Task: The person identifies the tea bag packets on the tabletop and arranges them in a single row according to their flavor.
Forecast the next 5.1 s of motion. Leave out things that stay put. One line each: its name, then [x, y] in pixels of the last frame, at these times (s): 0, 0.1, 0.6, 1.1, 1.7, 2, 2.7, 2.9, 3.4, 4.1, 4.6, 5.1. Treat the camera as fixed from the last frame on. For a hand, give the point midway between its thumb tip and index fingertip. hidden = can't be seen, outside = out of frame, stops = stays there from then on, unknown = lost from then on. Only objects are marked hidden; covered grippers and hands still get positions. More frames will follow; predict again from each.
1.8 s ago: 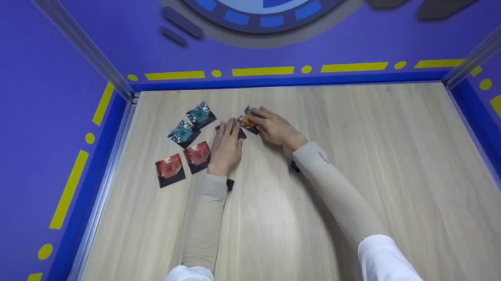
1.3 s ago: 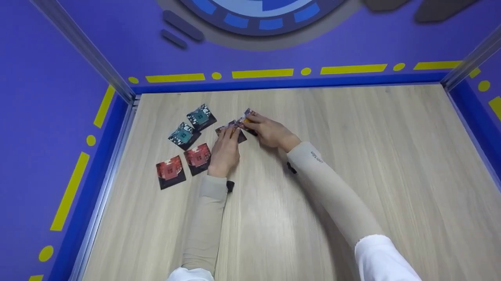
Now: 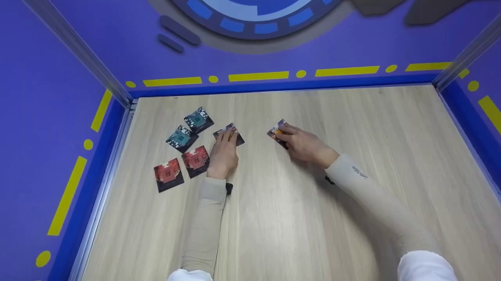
orange tea bag packet: [283, 133] [286, 134] [306, 138] [330, 142] [353, 150] [364, 153] [376, 159] stops
orange tea bag packet: [229, 137] [229, 137] [229, 137] [229, 137] [229, 137] [229, 137] [230, 138] [235, 141] [252, 145] [290, 152] [318, 158] [338, 161]
left hand: [238, 143] [237, 143] [238, 143] [238, 144] [238, 144] [238, 144] [240, 143] [246, 145] [262, 148] [302, 156] [330, 165] [349, 167]
right hand: [284, 143] [288, 143] [308, 146] [332, 150] [354, 157] [364, 160] [374, 167] stops

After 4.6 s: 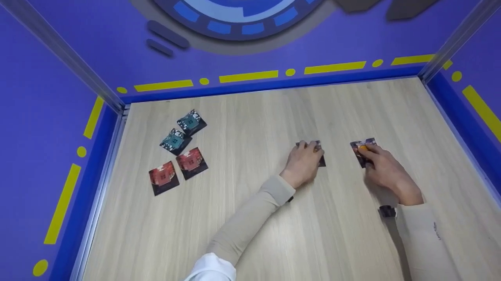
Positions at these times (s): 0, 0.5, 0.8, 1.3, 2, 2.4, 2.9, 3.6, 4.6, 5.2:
orange tea bag packet: [311, 154] [330, 155] [336, 155] [340, 155] stops
left hand: [322, 160] [341, 161] [347, 160] [353, 160] [353, 159] [337, 156] [293, 149] [233, 151] [204, 161] [205, 165]

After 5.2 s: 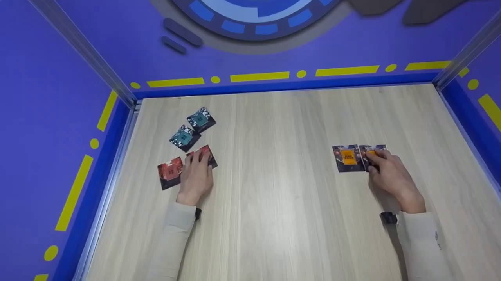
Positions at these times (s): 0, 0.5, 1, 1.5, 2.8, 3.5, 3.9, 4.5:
red tea bag packet: [202, 160] [212, 160] [229, 158] [252, 157] [290, 154] [311, 158] [320, 159] [323, 158]
left hand: [213, 162] [223, 162] [240, 161] [262, 160] [302, 159] [321, 162] [330, 163] [335, 163]

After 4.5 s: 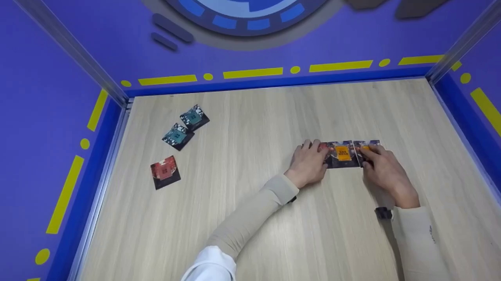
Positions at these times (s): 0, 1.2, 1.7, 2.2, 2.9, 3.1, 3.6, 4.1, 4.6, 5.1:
red tea bag packet: [165, 172] [165, 172] [165, 172] [165, 172] [165, 172] [165, 172] [165, 172] [165, 173] [172, 171] [187, 168]
left hand: [329, 159] [317, 158] [265, 152] [225, 152] [183, 163] [179, 165] [175, 167] [173, 170] [181, 170] [197, 166]

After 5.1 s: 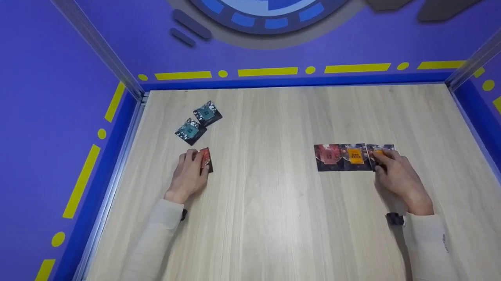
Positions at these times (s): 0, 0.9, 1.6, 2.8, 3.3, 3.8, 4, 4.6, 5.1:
red tea bag packet: [199, 162] [223, 157] [243, 156] [283, 157] [294, 158] [300, 158] stops
left hand: [209, 162] [234, 158] [254, 158] [296, 161] [305, 161] [312, 160] stops

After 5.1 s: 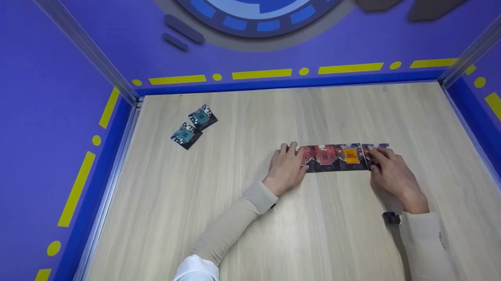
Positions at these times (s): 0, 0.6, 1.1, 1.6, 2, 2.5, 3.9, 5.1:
teal tea bag packet: [186, 135] [186, 135] [186, 135] [186, 135] [186, 135] [187, 136] [199, 146] [221, 150]
left hand: [307, 160] [268, 146] [227, 131] [197, 131] [194, 133] [194, 133] [207, 145] [230, 149]

